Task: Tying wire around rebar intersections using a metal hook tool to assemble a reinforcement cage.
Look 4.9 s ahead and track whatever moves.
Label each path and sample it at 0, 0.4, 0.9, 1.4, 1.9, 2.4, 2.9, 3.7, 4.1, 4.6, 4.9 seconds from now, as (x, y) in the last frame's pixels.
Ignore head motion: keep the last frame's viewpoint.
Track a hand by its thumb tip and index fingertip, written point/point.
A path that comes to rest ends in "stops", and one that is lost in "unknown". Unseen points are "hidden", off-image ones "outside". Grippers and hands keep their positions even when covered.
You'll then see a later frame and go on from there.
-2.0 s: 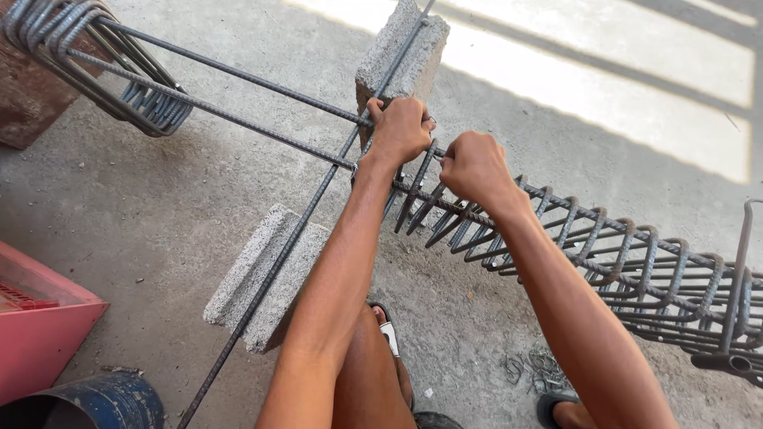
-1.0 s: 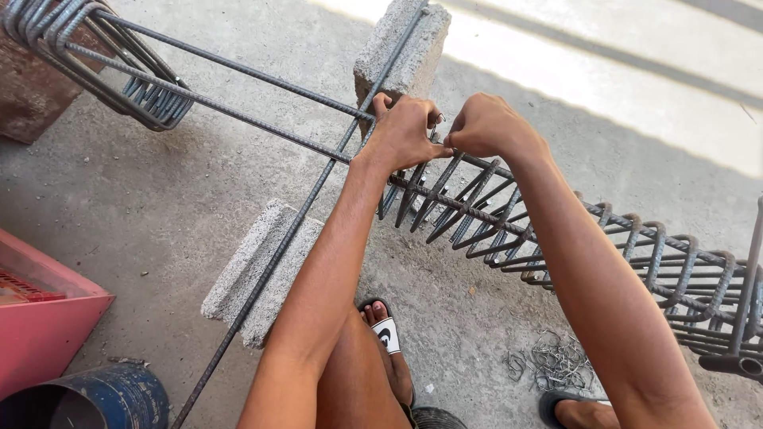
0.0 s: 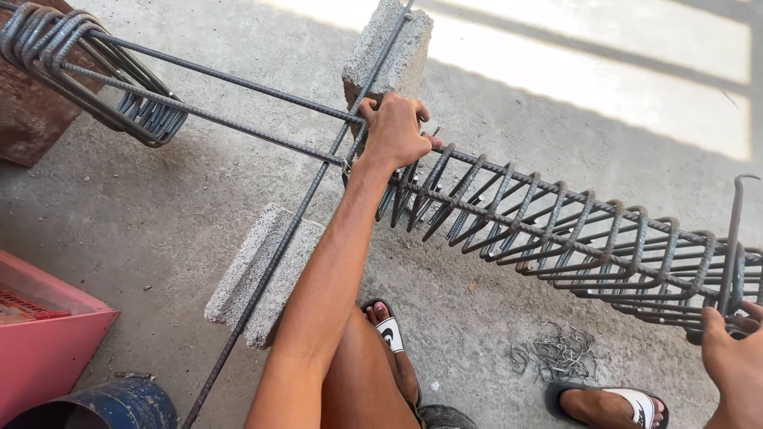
metal hook tool with pipe handle: (730, 262) (734, 260) (734, 261) (576, 272) (498, 207) (505, 187) (511, 164) (502, 197) (472, 217) stops
left hand: (445, 142)/(429, 123) (433, 134)/(429, 131) (440, 128)/(431, 130) (418, 120)/(423, 125) (439, 120)/(425, 128) (443, 126)/(427, 130) (442, 129)/(427, 133) (447, 126)/(433, 128) (440, 122)/(428, 125) stops
right hand: (713, 313)/(748, 306) (687, 306)/(756, 297) (728, 283)/(759, 266) (578, 317)/(569, 297) (510, 235)/(506, 246) (523, 215)/(510, 220) (547, 173)/(534, 167) (512, 234)/(505, 230) (476, 267)/(470, 252) (475, 271)/(454, 251) (488, 266)/(461, 248)

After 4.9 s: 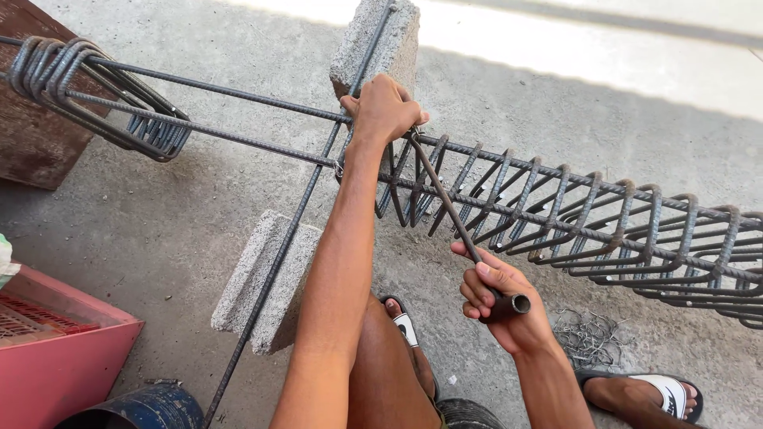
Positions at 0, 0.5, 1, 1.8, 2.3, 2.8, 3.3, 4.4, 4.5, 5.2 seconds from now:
metal hook tool with pipe handle: (455, 220) (460, 220) (454, 225) (431, 247) (422, 269) (448, 243) (419, 185) (381, 182) (391, 184) (383, 181)
twisted tie wire loop: (412, 133) (412, 129) (412, 131) hidden hidden hidden (374, 118) stops
left hand: (424, 113)/(416, 119) (417, 109)/(411, 111) (421, 117)/(410, 119) (432, 137)/(413, 126) (432, 128)/(418, 123) (422, 110)/(412, 125) (389, 164)/(391, 171) (354, 132)/(347, 138) (355, 132)/(347, 138) (368, 141)/(363, 145)
right hand: (481, 263)/(454, 246) (495, 264)/(465, 245) (485, 267)/(459, 249) (476, 288)/(440, 276) (466, 309)/(431, 296) (455, 295)/(437, 264) (417, 214)/(410, 195) (361, 231)/(363, 208) stops

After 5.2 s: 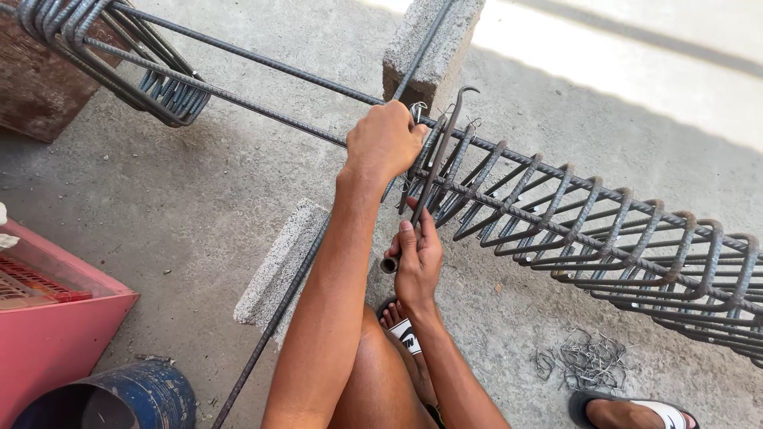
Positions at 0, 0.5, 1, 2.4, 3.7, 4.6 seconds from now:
metal hook tool with pipe handle: (433, 176) (451, 172) (446, 178) (473, 180) (453, 189) (463, 191)
left hand: (421, 133)/(412, 137) (422, 152)/(415, 154) (422, 150)/(419, 152) (453, 169)/(455, 171) (423, 148)/(410, 147) (430, 155)/(409, 150)
right hand: (408, 223)/(409, 199) (435, 209)/(431, 187) (418, 220)/(420, 197) (462, 216)/(456, 195) (426, 233)/(429, 209) (430, 237)/(434, 214)

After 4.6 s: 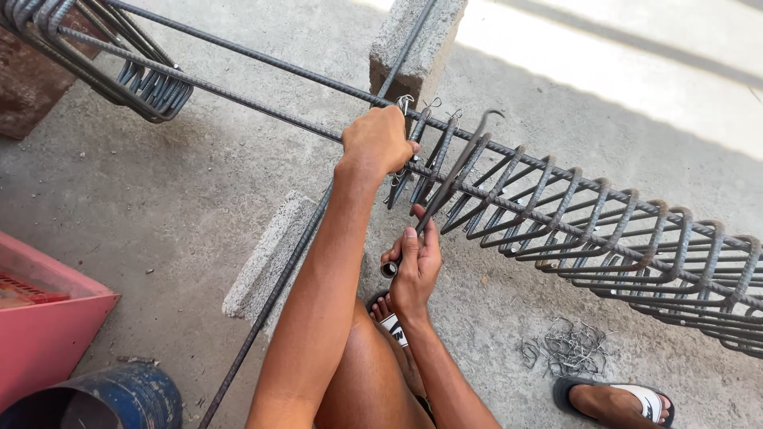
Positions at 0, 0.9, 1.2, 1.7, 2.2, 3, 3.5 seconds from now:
metal hook tool with pipe handle: (447, 185) (443, 179) (495, 209) outside outside outside outside
short piece of tie wire: hidden hidden hidden hidden (571, 368) (510, 348) (520, 351)
left hand: (415, 149)/(394, 144) (416, 132)/(410, 135) (421, 122)/(413, 127) (419, 112)/(408, 119) (567, 356)/(551, 359) (503, 355)/(500, 356) (514, 359)/(509, 359)
right hand: (414, 231)/(418, 208) (425, 224)/(423, 201) (467, 258)/(468, 232) outside outside outside outside

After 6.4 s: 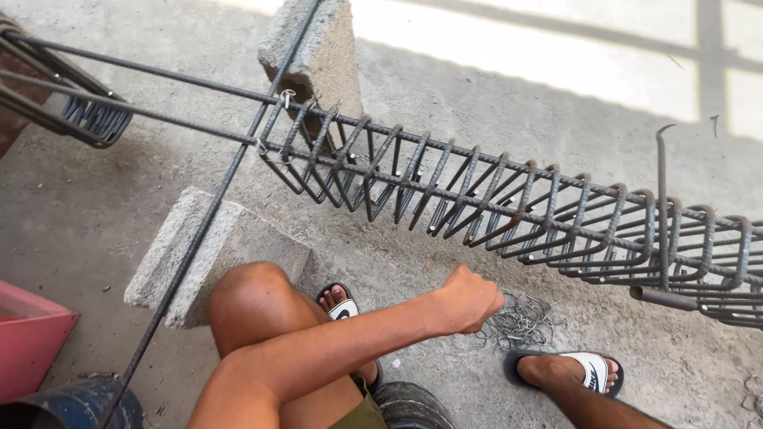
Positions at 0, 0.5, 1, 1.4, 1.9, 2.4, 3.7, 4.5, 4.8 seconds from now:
short piece of tie wire: hidden hidden (518, 232) (553, 220) (553, 217) (537, 216) (545, 270) (550, 276) (547, 253)
left hand: (470, 311)/(473, 310) (465, 300)/(464, 299) (514, 242)/(499, 238) (547, 212)/(536, 218) (536, 189)/(534, 209) (522, 203)/(518, 228) (544, 263)/(497, 267) (548, 271)/(497, 280) (541, 241)/(495, 254)

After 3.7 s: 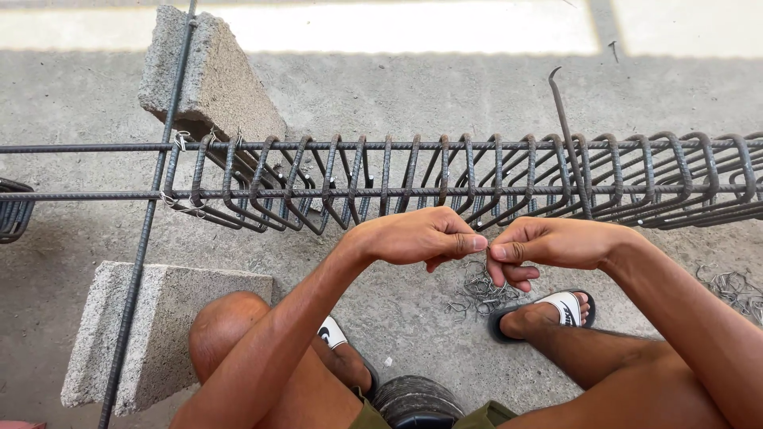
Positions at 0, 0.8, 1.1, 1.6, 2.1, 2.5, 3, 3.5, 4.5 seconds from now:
short piece of tie wire: (489, 247) (497, 251) (487, 229) (480, 238) (482, 226) (482, 211) (491, 212) (487, 222) (484, 216)
left hand: (483, 242)/(441, 258) (491, 248)/(446, 269) (478, 220)/(438, 244) (474, 226)/(428, 250) (469, 216)/(444, 249) (473, 202)/(461, 231) (485, 206)/(473, 226) (479, 221)/(475, 232) (471, 202)/(487, 217)
right hand: (492, 250)/(506, 287) (494, 250)/(546, 275) (489, 231)/(517, 269) (490, 239)/(522, 268) (492, 226)/(510, 247) (495, 210)/(509, 219) (505, 223)/(510, 220) (505, 245)/(499, 237) (500, 219)/(505, 212)

